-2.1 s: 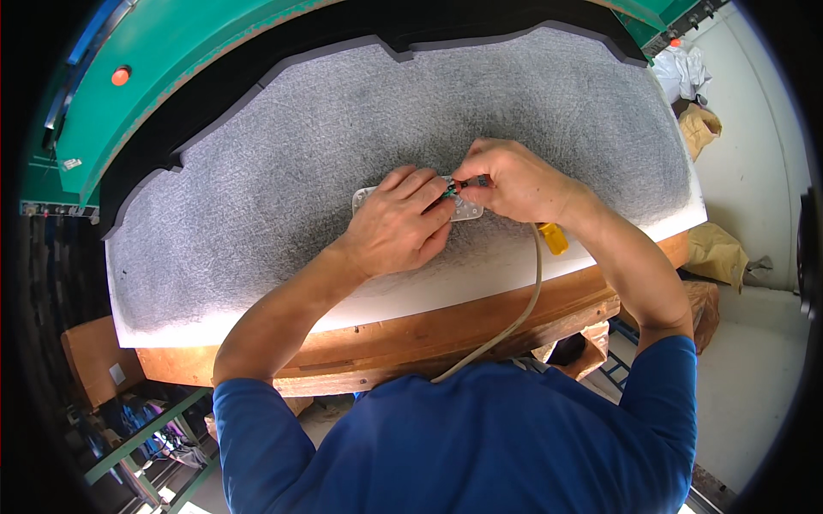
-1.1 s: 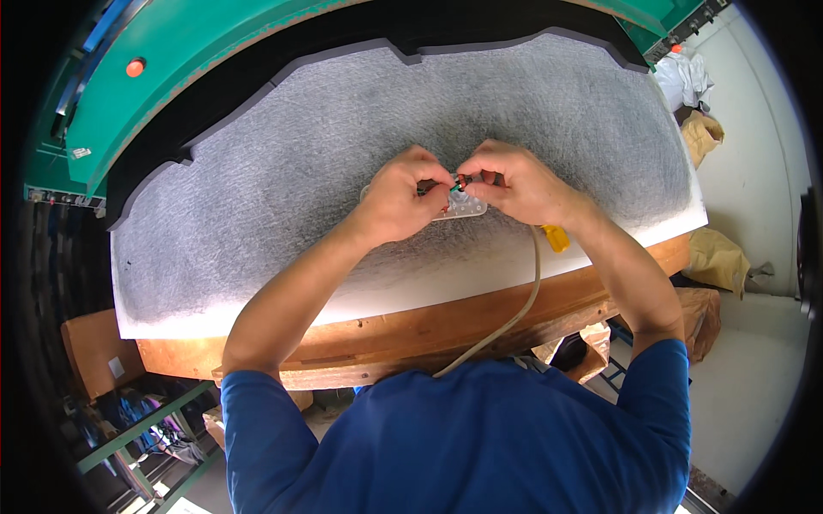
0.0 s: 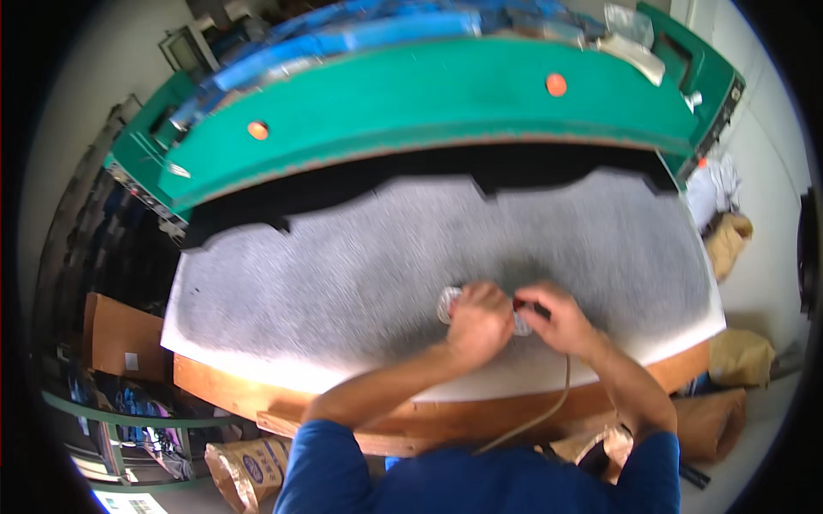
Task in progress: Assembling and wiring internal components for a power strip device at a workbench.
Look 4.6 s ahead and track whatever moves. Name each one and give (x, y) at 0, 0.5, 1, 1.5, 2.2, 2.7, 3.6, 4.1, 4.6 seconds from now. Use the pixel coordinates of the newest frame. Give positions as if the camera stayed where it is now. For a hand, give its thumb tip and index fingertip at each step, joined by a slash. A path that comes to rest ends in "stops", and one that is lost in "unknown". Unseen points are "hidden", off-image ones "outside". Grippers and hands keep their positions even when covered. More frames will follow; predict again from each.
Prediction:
left hand: (504, 317)/(503, 311) (508, 329)/(510, 319) (504, 288)/(503, 279) (497, 292)/(496, 287) (492, 294)/(496, 277) (493, 298)/(491, 293) (485, 305)/(484, 300) (492, 333)/(496, 314) (495, 335)/(496, 305)
right hand: (523, 313)/(520, 298) (520, 306)/(519, 291) (528, 303)/(530, 292) (501, 311)/(504, 302) (502, 300)/(504, 297) (504, 295)/(514, 292) (508, 299)/(503, 283) (507, 297)/(507, 287) (509, 301)/(509, 289)

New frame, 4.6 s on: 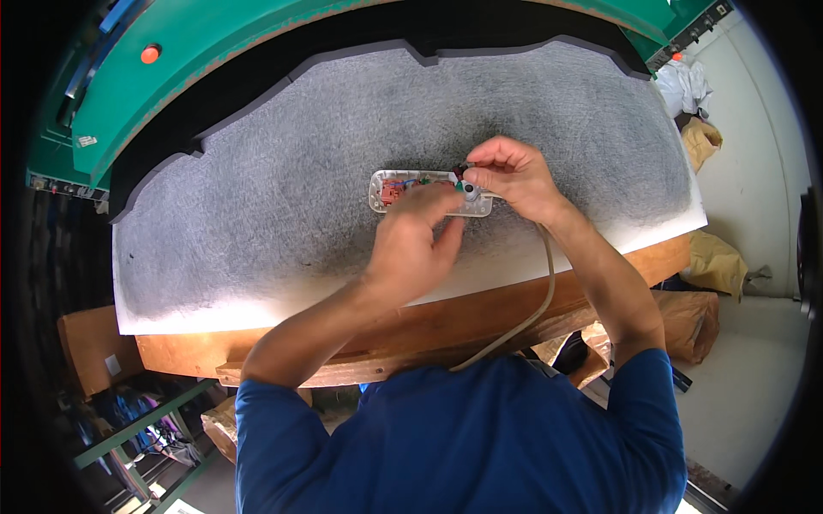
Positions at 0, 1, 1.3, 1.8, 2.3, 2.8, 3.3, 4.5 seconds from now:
left hand: (458, 217)/(455, 179) (466, 171)/(461, 165) (464, 174)/(461, 167) (461, 177)/(465, 164) (459, 181)/(471, 155) (458, 178)/(469, 156) (459, 185)/(475, 157) (457, 243)/(445, 176)
right hand: (470, 176)/(468, 162) (458, 191)/(471, 186) (473, 187)/(476, 181) (472, 177)/(469, 172) (474, 173)/(486, 166) (479, 186)/(474, 159) (484, 184)/(478, 169) (474, 211)/(485, 193)

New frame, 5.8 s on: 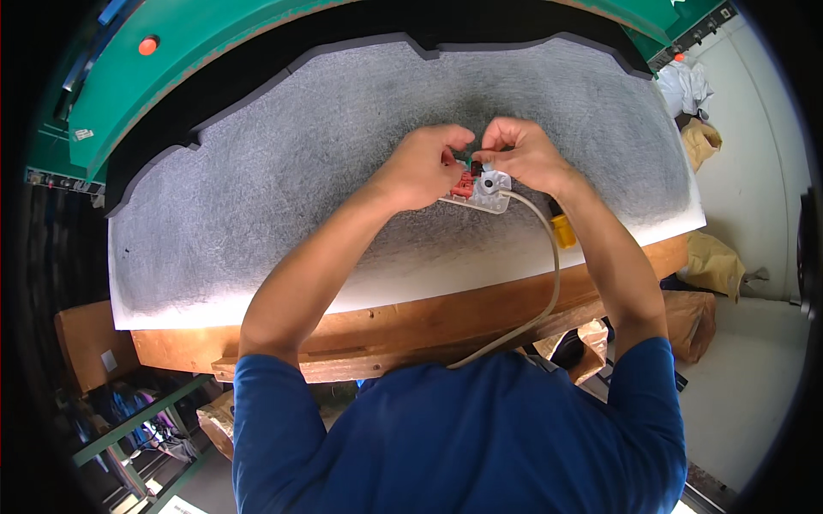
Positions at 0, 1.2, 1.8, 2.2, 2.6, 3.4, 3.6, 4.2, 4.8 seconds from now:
piece of green electrical tape: (464, 163) (471, 158) (473, 179) (474, 193) (476, 194) (481, 185) (480, 185) (486, 188) (493, 170)
left hand: (456, 159)/(472, 133) (471, 172)/(463, 169) (469, 198)/(466, 193) (475, 211)/(472, 208) (475, 213)/(472, 209) (458, 240)/(481, 191) (462, 244)/(479, 191) (472, 193)/(463, 159) (479, 165)/(481, 157)
right hand: (475, 161)/(485, 158) (485, 149)/(496, 113) (482, 173)/(484, 168) (475, 179)/(484, 177) (475, 179)/(487, 178) (487, 209)/(498, 199) (488, 207)/(495, 199) (498, 192)/(499, 194) (508, 167)/(507, 164)

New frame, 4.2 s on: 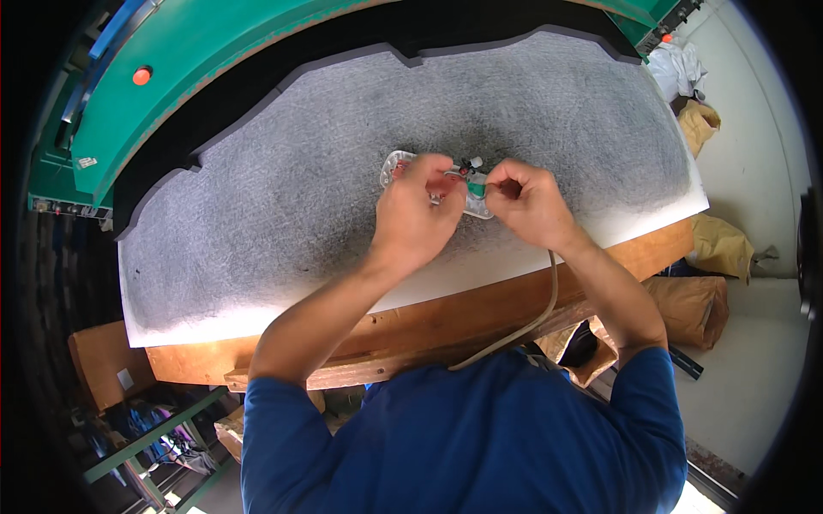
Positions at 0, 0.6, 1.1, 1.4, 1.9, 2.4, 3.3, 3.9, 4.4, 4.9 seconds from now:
piece of green electrical tape: (476, 189) (483, 171) (477, 153) (473, 152) (467, 151) (472, 157) stops
left hand: (461, 195)/(450, 163) (467, 167)/(469, 159) (460, 173)/(469, 160) (461, 173)/(481, 166) (462, 161)/(463, 147) (468, 163)/(468, 158) (460, 160)/(463, 158) (461, 162)/(466, 158) (460, 169)/(457, 163) (467, 170)/(456, 171)
right hand: (488, 193)/(489, 194) (498, 166)/(496, 164) (485, 150)/(485, 151) (474, 145)/(473, 148) (469, 148)/(464, 146) (481, 145)/(474, 130) (483, 165)/(483, 157) (477, 163)/(481, 153) (482, 160)/(484, 146) (488, 169)/(484, 160)

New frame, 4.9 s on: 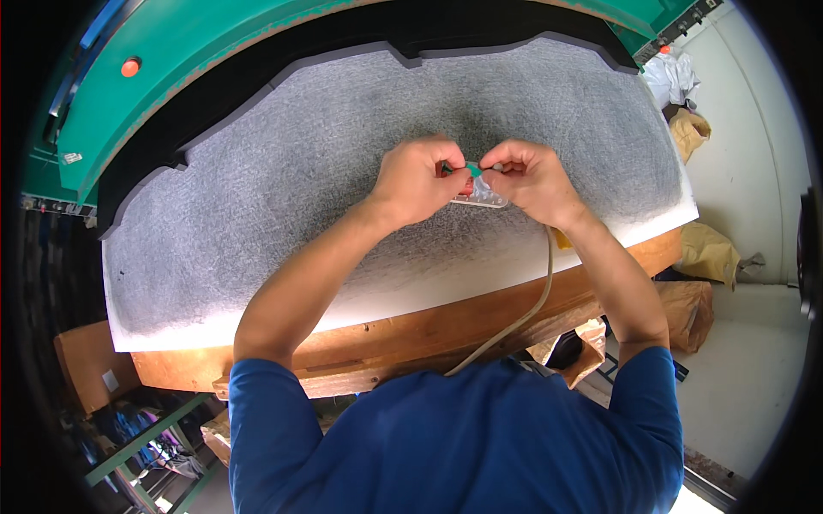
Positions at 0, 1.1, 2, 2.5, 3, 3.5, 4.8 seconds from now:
piece of green electrical tape: (473, 168) (478, 183) outside (259, 1) outside hidden hidden
left hand: (465, 177)/(454, 177) (470, 203)/(467, 197) outside outside/(244, 4) outside/(216, 6) (441, 129)/(448, 115) (505, 171)/(500, 166)
right hand: (486, 176)/(483, 167) (482, 165)/(480, 160) (477, 186)/(474, 173) (479, 190)/(476, 176) (499, 185)/(486, 155) (494, 199)/(503, 143) (508, 182)/(519, 142)

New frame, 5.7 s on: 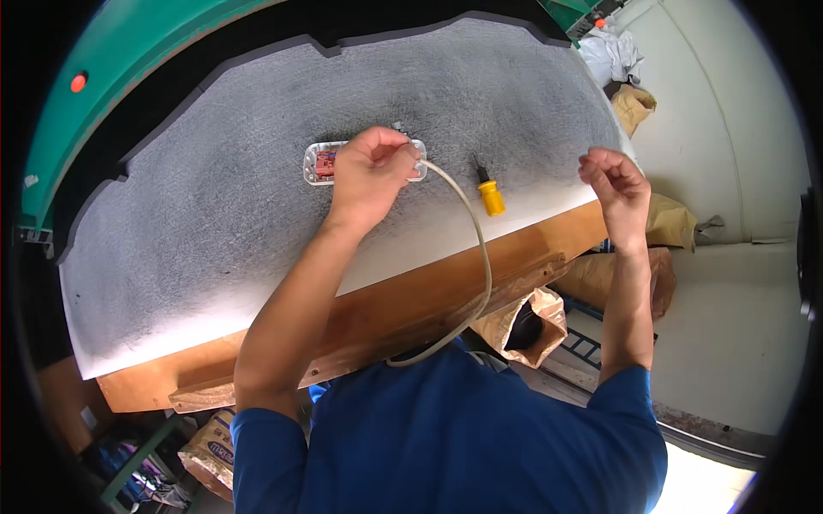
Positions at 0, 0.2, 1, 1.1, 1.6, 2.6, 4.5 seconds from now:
left hand: (413, 150)/(411, 145) (373, 159)/(372, 146) (435, 324)/(426, 326) (435, 318)/(427, 322) (454, 362)/(443, 365) (294, 463)/(291, 459) (117, 418)/(109, 410)
right hand: (587, 168)/(588, 153) (587, 215)/(588, 205) (532, 230)/(529, 222) (530, 228)/(526, 219) (543, 231)/(540, 217) (380, 336)/(375, 319) (430, 355)/(432, 347)

